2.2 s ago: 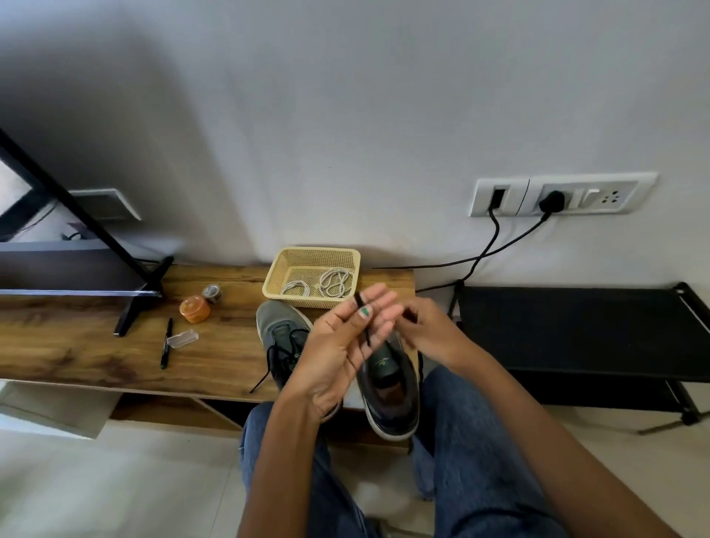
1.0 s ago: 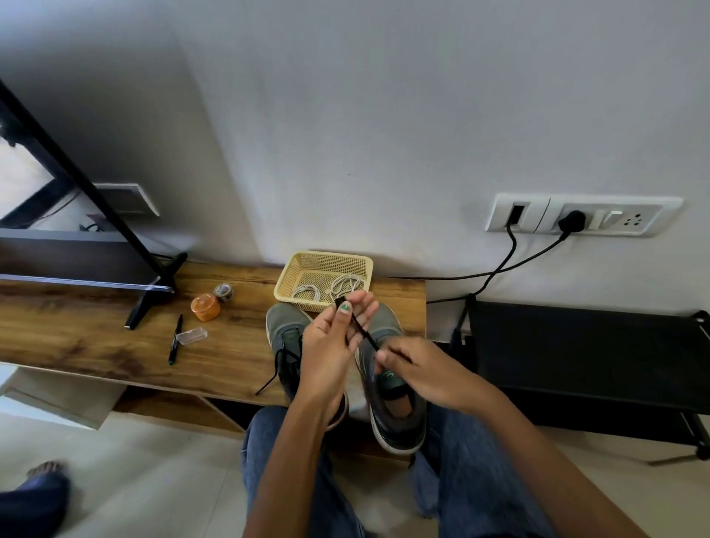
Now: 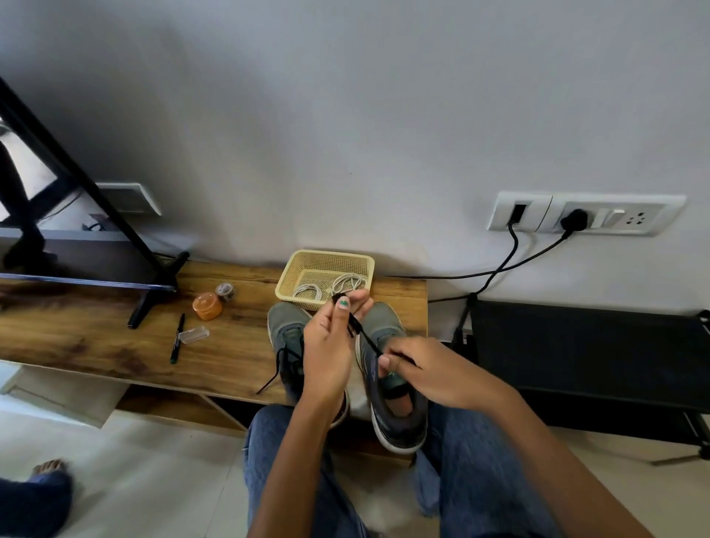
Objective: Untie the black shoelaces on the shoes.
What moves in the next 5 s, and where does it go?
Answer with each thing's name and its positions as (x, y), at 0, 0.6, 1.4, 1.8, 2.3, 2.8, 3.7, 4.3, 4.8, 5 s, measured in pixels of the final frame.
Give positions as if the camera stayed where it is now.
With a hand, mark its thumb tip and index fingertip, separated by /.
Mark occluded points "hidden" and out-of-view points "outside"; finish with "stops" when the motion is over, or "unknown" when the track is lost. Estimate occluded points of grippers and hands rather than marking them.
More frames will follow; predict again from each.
black shoelace: (355, 324) (380, 327) (383, 341) (366, 317) (385, 338) (369, 322) (359, 335) (374, 330) (386, 340) (381, 340)
left hand: (344, 298)/(364, 291) (375, 312)/(398, 332) (383, 317)/(401, 352) (355, 294)/(377, 291) (378, 314)/(402, 357) (366, 310)/(390, 318) (336, 305)/(357, 316) (364, 315)/(377, 348) (375, 323)/(389, 352) (374, 315)/(387, 344)
right hand: (377, 355)/(385, 376) (388, 303)/(394, 323) (386, 305)/(394, 320) (373, 352)/(377, 371) (395, 303)/(399, 326) (370, 358)/(376, 374) (376, 349)/(370, 344) (372, 341)/(365, 336) (370, 348)/(362, 321) (370, 335)/(364, 322)

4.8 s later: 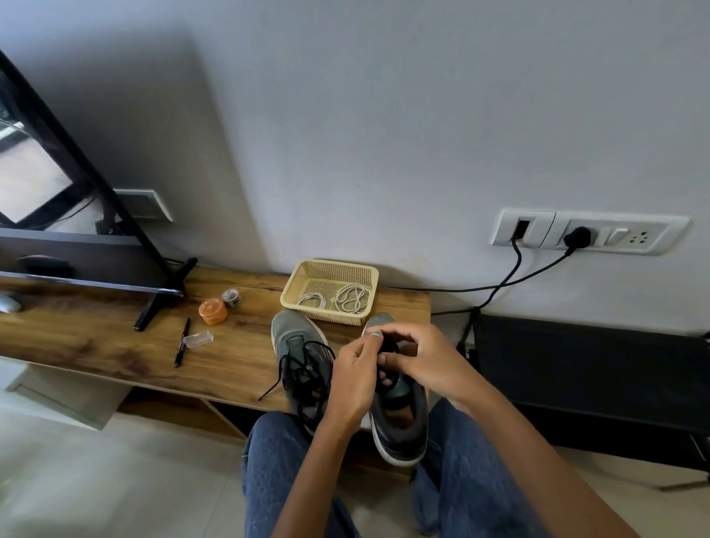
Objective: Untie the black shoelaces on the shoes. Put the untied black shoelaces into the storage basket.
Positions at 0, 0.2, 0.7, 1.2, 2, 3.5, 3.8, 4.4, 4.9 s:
black shoelace: (388, 349) (383, 349) (374, 316) (374, 290) (374, 290) (349, 302) (349, 302) (353, 302) (350, 308)
white shoelace: (352, 298) (352, 298) (352, 298) (359, 294) (333, 278) (314, 289) stops
left hand: (377, 332)/(391, 361) (377, 325)/(389, 354) (352, 295)/(366, 307) (365, 303)/(358, 285) (313, 270)/(320, 266) (329, 289)/(335, 288) (337, 296)/(340, 296) (327, 297)/(330, 291) (325, 303)/(326, 295)
right hand: (373, 357)/(365, 329) (372, 344)/(367, 331) (375, 307)/(372, 298) (379, 286)/(380, 276) (378, 286)/(379, 277) (346, 298)/(343, 295) (357, 292)/(352, 293) (369, 281)/(353, 275) (352, 296)/(346, 299)

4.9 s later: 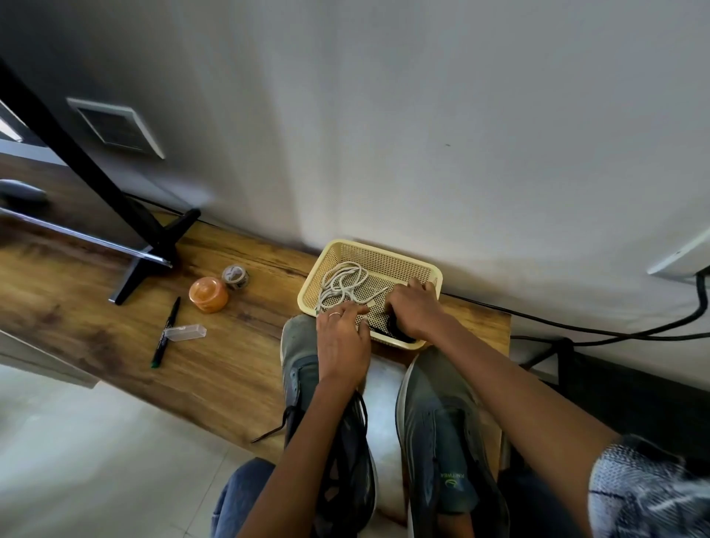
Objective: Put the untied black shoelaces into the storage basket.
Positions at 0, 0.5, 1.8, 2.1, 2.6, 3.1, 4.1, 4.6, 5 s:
black shoelace: (353, 427) (353, 427) (324, 407) (343, 414) (464, 413) (449, 459) (433, 467) (478, 443) (408, 474)
left hand: (360, 317)/(364, 304) (349, 331)/(357, 309) (326, 494)/(301, 440) (373, 484)/(368, 444) (445, 526)/outside (433, 486)/(467, 512) (412, 513)/outside outside (414, 496)/(456, 476)
right hand: (399, 308)/(390, 307) (429, 308)/(399, 291) (361, 449)/(369, 423) (389, 434)/(382, 414) (538, 401)/(538, 386) (463, 488)/(448, 490) (469, 528)/outside (544, 450)/(518, 467) outside

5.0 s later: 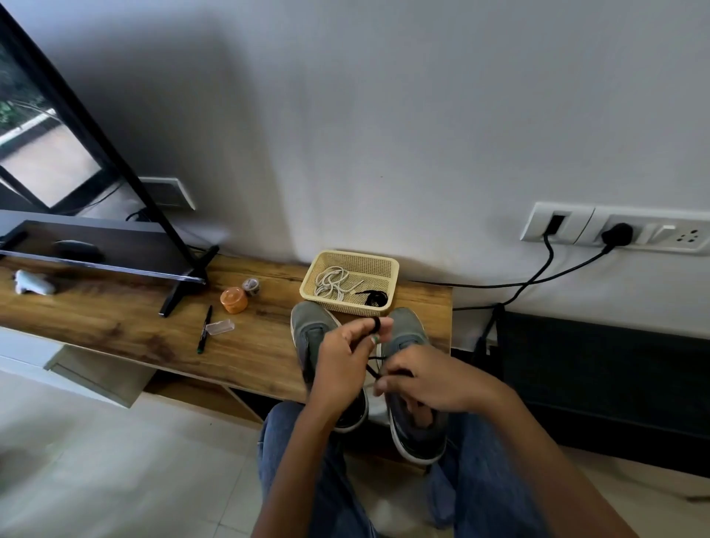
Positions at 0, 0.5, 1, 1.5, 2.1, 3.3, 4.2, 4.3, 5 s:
black shoelace: (374, 349) (386, 350) (374, 359) (377, 342) (377, 353) (373, 329) (388, 332) (395, 350) (386, 335)
left hand: (370, 337)/(388, 321) (381, 337)/(409, 356) (368, 327)/(387, 334) (366, 317)/(390, 323) (367, 318)/(396, 357) (353, 308)/(387, 304) (375, 314)/(408, 330) (386, 324)/(412, 357) (376, 329)/(400, 317)
right hand: (373, 380)/(385, 399) (393, 323)/(399, 336) (372, 370)/(380, 389) (388, 330)/(389, 347) (386, 325)/(400, 338) (386, 357)/(396, 381) (383, 350)/(388, 372) (390, 334)/(398, 355) (398, 370)/(390, 376)

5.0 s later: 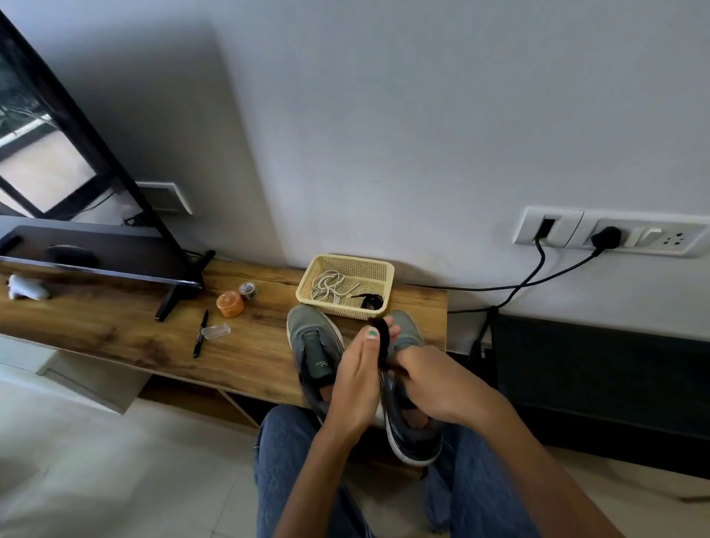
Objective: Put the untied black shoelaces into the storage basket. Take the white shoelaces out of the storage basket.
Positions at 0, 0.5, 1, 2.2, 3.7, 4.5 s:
black shoelace: (380, 336) (396, 357) (380, 349) (368, 274) (370, 288) (370, 288)
white shoelace: (330, 284) (330, 284) (330, 284) (330, 284) (327, 286) (338, 208)
left hand: (371, 330)/(394, 318) (380, 328)/(399, 364) (367, 328)/(392, 332) (355, 277)/(359, 274) (337, 296)/(319, 281) (342, 259)/(313, 242)
right hand: (393, 370)/(385, 376) (399, 327)/(396, 327) (385, 336)/(374, 331) (373, 268)/(367, 266) (332, 276)/(332, 276) (347, 186)/(346, 181)

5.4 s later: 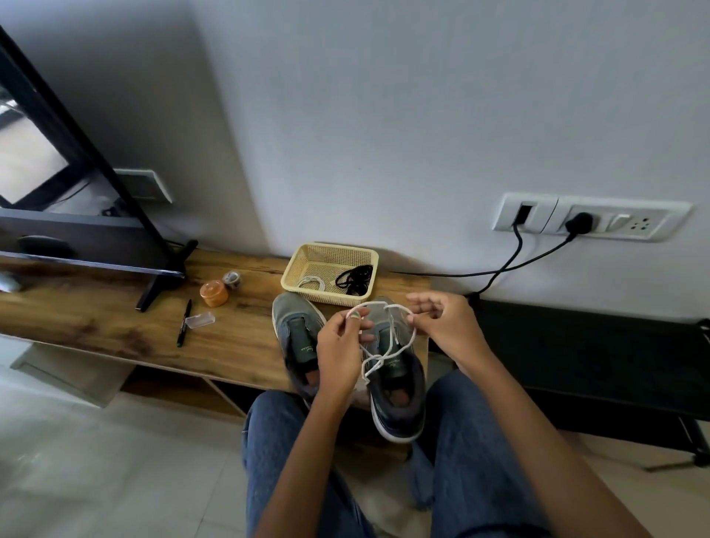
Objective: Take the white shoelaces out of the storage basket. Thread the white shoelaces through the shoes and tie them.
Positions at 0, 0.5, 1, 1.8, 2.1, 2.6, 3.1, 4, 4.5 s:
white shoelace: (385, 336) (391, 346) (426, 319) (425, 315) (410, 352) (440, 295) (338, 329) (379, 386) (404, 388)
left hand: (356, 314)/(370, 313) (402, 319)/(406, 318) (366, 320)/(379, 324) (358, 309)/(372, 321) (387, 313)/(399, 323) (338, 311)/(354, 319) (279, 259)/(280, 258) (352, 290)/(355, 282) (385, 327)/(385, 330)
right hand: (409, 319)/(406, 298) (402, 307)/(394, 303) (460, 293)/(452, 286) (440, 288)/(433, 289) (382, 333)/(369, 304) (491, 258)/(478, 259) (389, 392)/(383, 404) (387, 368)/(386, 380) (391, 333)/(404, 328)

